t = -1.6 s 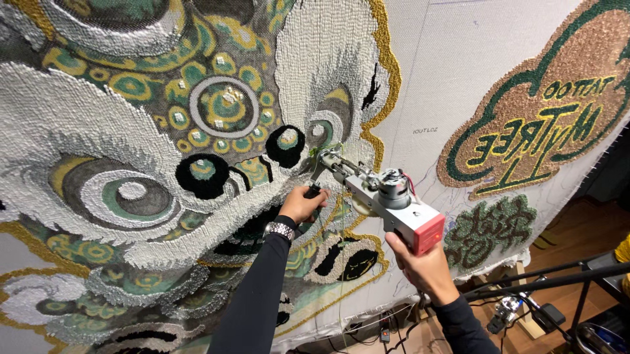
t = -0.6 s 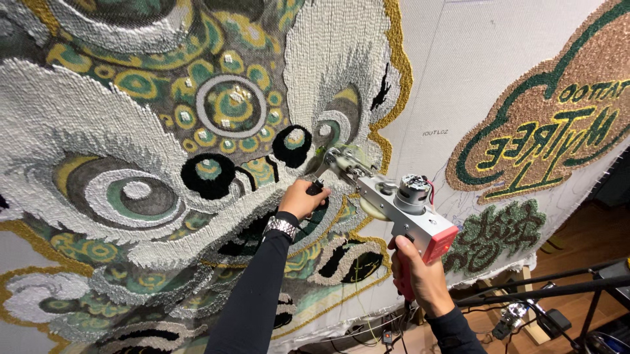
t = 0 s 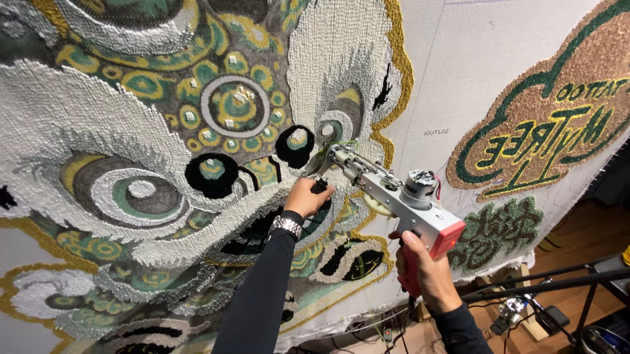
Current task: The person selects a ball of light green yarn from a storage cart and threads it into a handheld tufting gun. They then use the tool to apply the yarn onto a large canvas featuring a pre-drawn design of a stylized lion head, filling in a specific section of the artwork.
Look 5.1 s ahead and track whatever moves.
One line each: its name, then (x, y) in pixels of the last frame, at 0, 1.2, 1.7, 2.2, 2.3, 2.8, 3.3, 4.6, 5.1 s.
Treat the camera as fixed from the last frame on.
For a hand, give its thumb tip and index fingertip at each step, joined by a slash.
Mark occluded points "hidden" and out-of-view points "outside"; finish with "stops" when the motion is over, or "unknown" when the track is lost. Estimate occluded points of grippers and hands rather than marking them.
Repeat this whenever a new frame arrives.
silver and red tufting gun: (406, 206) (450, 214) (445, 214) (442, 213) (442, 212) (460, 233) (465, 236) (474, 245) (477, 247)
light green yarn strand: (345, 146) (360, 155) (358, 159) (357, 160) (357, 159) (371, 174) (373, 176) (381, 180) (384, 181)
left hand: (333, 189)/(322, 200) (382, 203)/(381, 203) (377, 207)/(377, 210) (377, 207)/(378, 209) (377, 207)/(377, 208) (337, 183)/(346, 174) (350, 180)/(355, 180) (353, 188)/(357, 179) (361, 194)/(365, 189)
right hand: (406, 234)/(394, 239) (491, 248)/(455, 252) (484, 245)/(436, 251) (478, 243)/(435, 251) (477, 244)/(436, 251) (526, 269)/(460, 275) (531, 276)/(465, 280) (540, 286)/(469, 289) (544, 291)/(472, 292)

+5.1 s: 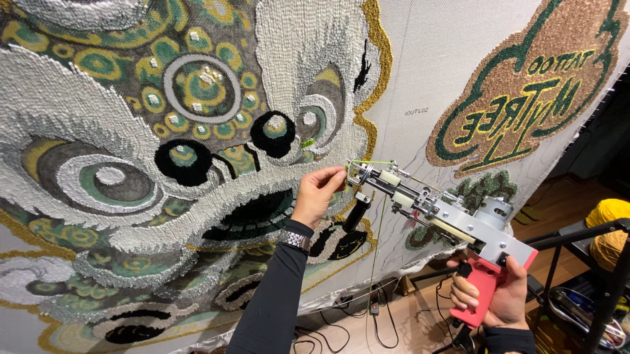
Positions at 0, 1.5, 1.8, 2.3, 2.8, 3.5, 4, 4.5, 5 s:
silver and red tufting gun: (455, 220) (459, 222) (463, 220) (468, 220) (463, 215) (459, 216) (460, 220) stops
left hand: (342, 175)/(346, 170) (343, 167)/(335, 163) (336, 167)/(328, 163) (331, 176)/(332, 171) (337, 199)/(348, 194) (351, 211)/(357, 209) (340, 176)/(343, 161) (336, 177)/(341, 167) (342, 176)/(346, 170)
right hand: (516, 257)/(451, 263) (523, 262)/(456, 265) (527, 263)/(459, 266) (533, 265)/(463, 267) (530, 254)/(462, 261) (531, 253)/(460, 264) (529, 258)/(461, 267) (536, 260)/(465, 269) (533, 260)/(464, 268)

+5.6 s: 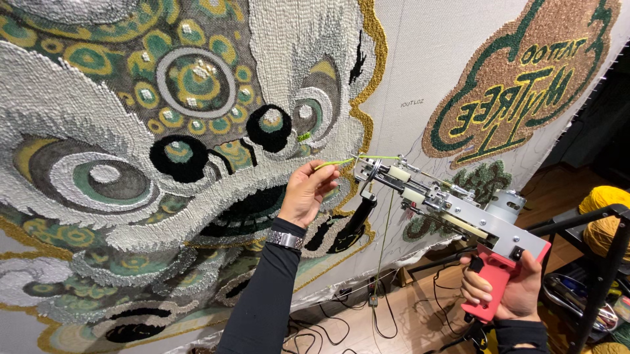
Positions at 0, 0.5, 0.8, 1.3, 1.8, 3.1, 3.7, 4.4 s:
silver and red tufting gun: (465, 212) (467, 211) (468, 211) (459, 206) (446, 198) (446, 204) (442, 196) (422, 181)
light green yarn strand: (358, 157) (360, 156) (369, 155) (362, 153) (350, 150) (350, 157) (346, 145) (333, 135)
left hand: (327, 168)/(329, 167) (317, 168)/(315, 161) (310, 168)/(311, 162) (349, 172)/(374, 179) (332, 190)/(363, 210) (368, 223)/(347, 240) (357, 206)/(348, 206) (347, 191)/(340, 195)
right hand: (534, 251)/(464, 259) (536, 252)/(465, 259) (538, 252)/(467, 259) (525, 242)/(458, 252) (510, 223)/(450, 238) (513, 232)/(449, 246) (502, 225)/(440, 236) (468, 208)/(418, 219)

